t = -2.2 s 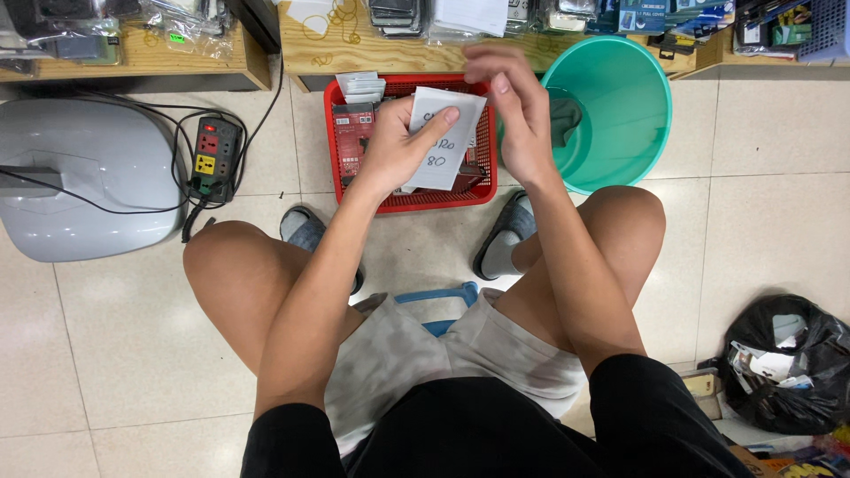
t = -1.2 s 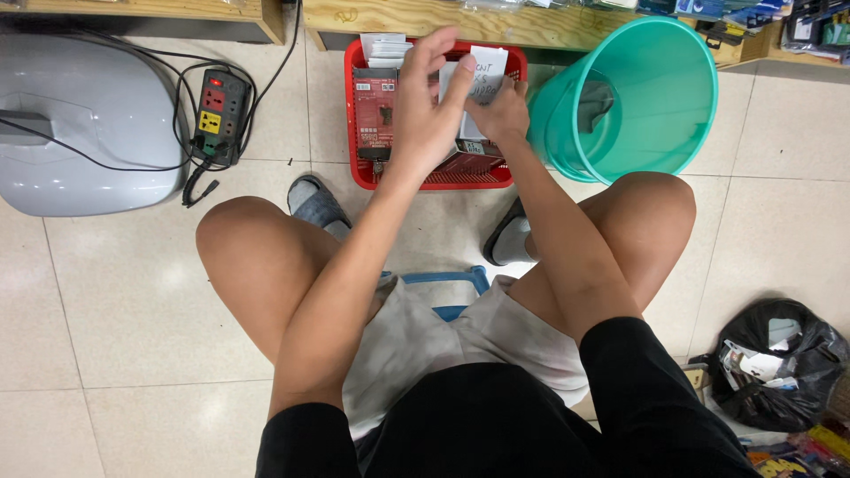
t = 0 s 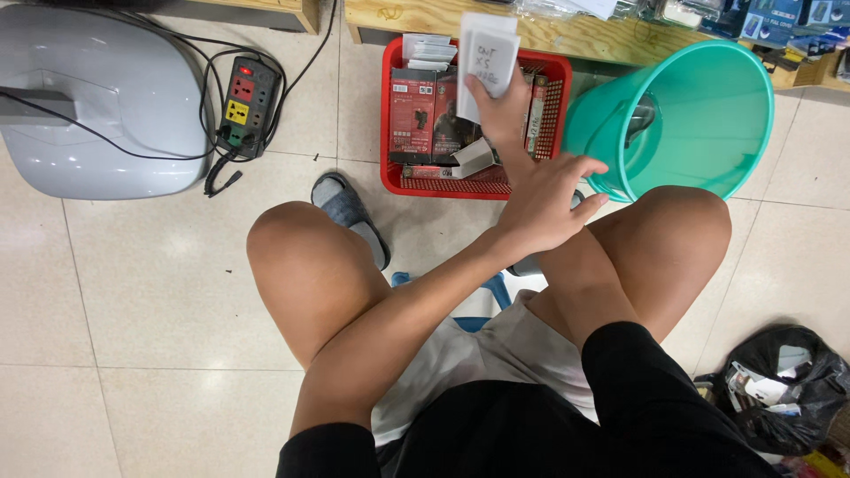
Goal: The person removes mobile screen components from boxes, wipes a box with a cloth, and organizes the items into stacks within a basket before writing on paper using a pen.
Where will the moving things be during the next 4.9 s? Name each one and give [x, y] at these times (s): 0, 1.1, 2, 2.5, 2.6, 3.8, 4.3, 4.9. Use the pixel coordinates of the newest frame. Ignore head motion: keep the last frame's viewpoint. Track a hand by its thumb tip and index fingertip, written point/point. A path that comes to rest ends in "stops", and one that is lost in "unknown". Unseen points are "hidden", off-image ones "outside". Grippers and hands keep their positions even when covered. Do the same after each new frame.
white packet with handwritten label: [486, 69] [347, 140] [343, 124] [344, 120] [376, 113] [420, 123] stops
stack of white screen packets: [489, 64] [406, 118] [414, 99] stops
red and black screen box: hidden hidden hidden hidden hidden hidden [593, 113] [606, 92]
left hand: [600, 200]/[607, 170] [610, 201]/[618, 171] [574, 173]/[574, 148] [582, 169]/[588, 141] [585, 165]/[592, 144] [575, 145]/[586, 116] [587, 79]/[577, 20] [591, 94]/[575, 29]
right hand: [464, 78]/[489, 62] [387, 163]/[381, 147] [340, 152]/[373, 126] [354, 141]/[366, 129] [385, 136]/[394, 126] [519, 169]/[532, 152] [607, 163]/[642, 85] [623, 146]/[662, 81]

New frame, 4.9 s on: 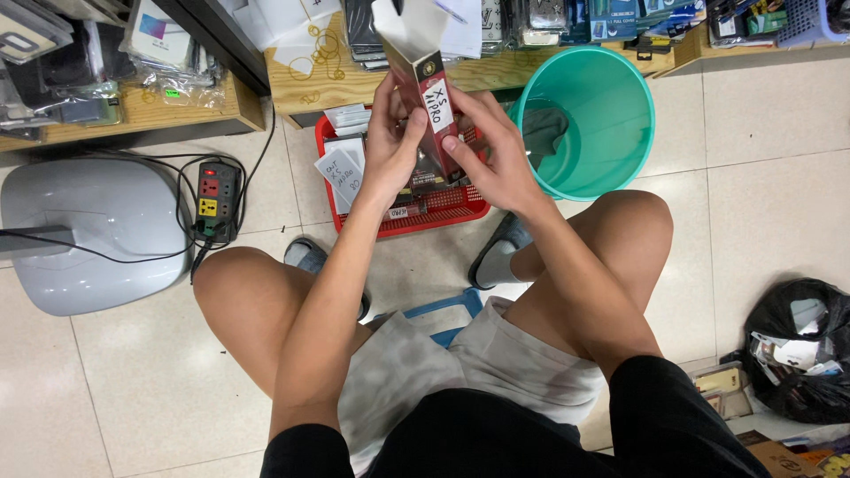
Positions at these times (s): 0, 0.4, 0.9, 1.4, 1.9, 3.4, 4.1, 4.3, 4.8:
red and black screen box: [428, 104] [409, 106] [428, 124] [425, 124] [428, 137] hidden hidden hidden hidden
blue and white pen: [452, 12] [452, 12] [452, 12] [452, 12] [452, 12] [452, 12] [433, 23] [448, 59] [459, 59]
left hand: [420, 108]/[404, 68] [422, 122]/[350, 76] [437, 142]/[402, 98] [425, 142]/[400, 88] [425, 148]/[372, 71] [479, 130]/[495, 117] [453, 128]/[452, 115] [456, 140]/[440, 126] [432, 159]/[442, 141]
right hand: [445, 138]/[450, 83] [452, 118]/[440, 83] [467, 103]/[446, 102] [463, 108]/[454, 88] [447, 109]/[449, 76] [403, 52]/[412, 61] [429, 31]/[437, 29] [431, 50]/[433, 65] [439, 52]/[437, 65]

